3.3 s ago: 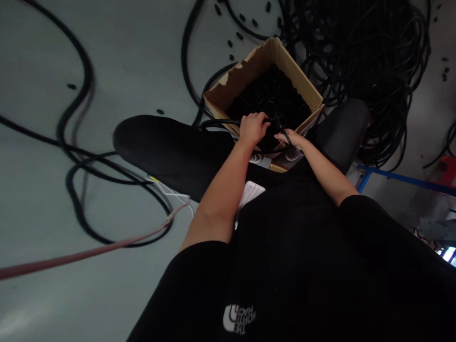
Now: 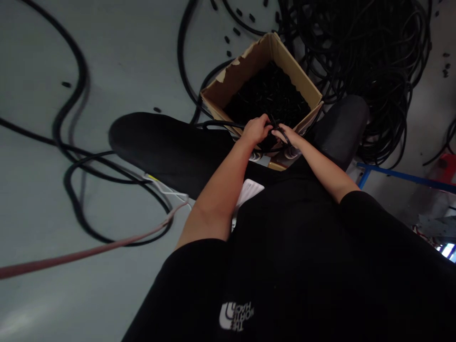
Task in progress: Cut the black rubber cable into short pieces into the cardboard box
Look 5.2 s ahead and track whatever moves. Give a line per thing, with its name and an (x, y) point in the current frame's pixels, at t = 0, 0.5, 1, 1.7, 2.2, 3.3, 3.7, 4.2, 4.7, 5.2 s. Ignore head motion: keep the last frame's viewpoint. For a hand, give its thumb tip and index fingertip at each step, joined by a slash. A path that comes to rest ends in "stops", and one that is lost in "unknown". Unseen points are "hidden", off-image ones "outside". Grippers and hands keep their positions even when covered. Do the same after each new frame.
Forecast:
black-handled scissors: (279, 129) (277, 129) (277, 129) (278, 129) (279, 127) (278, 128) (292, 116) (277, 129) stops

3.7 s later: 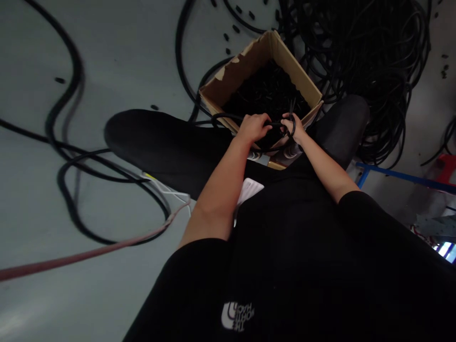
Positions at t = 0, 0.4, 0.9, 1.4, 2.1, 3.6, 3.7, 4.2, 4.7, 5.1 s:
black-handled scissors: (291, 116) (277, 129) (277, 126) (279, 126) (278, 126) (283, 119) (286, 118) (275, 128) (275, 129) (278, 127)
left hand: (269, 128)/(271, 121) (267, 123)/(266, 113) (269, 127)/(272, 123) (270, 127)/(273, 124) (270, 127)/(273, 124) (271, 129)/(273, 121) (271, 126)/(272, 118) (269, 122)/(266, 110) (268, 124)/(265, 114) (267, 124)/(270, 116)
right hand: (274, 118)/(279, 117) (267, 132)/(270, 128) (265, 130)/(273, 129) (262, 129)/(273, 129) (265, 130)/(275, 130) (270, 124)/(277, 122) (272, 122)/(279, 120) (265, 136)/(271, 129) (265, 134)/(271, 131) (264, 128)/(277, 127)

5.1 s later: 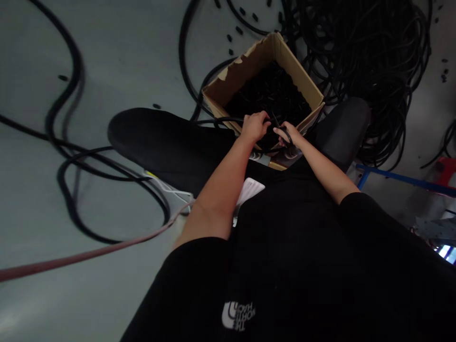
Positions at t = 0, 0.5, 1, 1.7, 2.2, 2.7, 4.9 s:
right hand: (266, 128)/(279, 128) (268, 129)/(280, 128) (269, 130)/(277, 131) (277, 124)/(279, 124) (273, 131)/(275, 132) (267, 132)/(277, 135) (273, 131)/(278, 134)

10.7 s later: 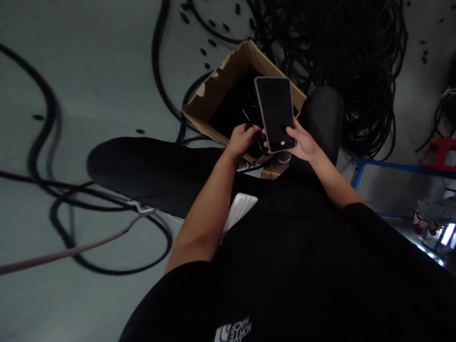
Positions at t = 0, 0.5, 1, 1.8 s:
smartphone: (275, 114) (258, 135) (261, 130) (261, 131)
right hand: (276, 122)/(272, 112) (263, 149)/(257, 129) (260, 143)/(258, 125) (264, 141)/(258, 127)

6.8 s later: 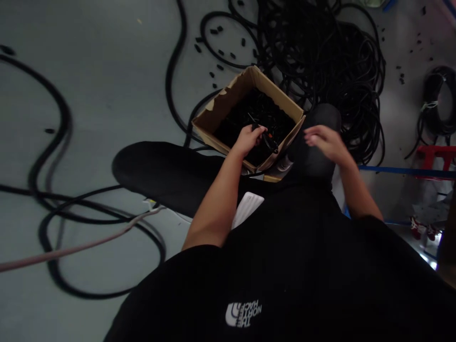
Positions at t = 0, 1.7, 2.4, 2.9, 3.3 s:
long black rubber cable: (210, 148) (240, 132) (244, 137) stops
black-handled scissors: (261, 132) (267, 138) (268, 139) (268, 145) (267, 149)
left hand: (266, 128)/(265, 131) (245, 135)/(243, 132) (241, 142)/(246, 138) (239, 143)/(241, 144) (236, 143)/(239, 141)
right hand: (306, 137)/(305, 134) (254, 144)/(268, 147) (255, 137)/(269, 146) (255, 148)/(268, 152) (256, 150)/(267, 155)

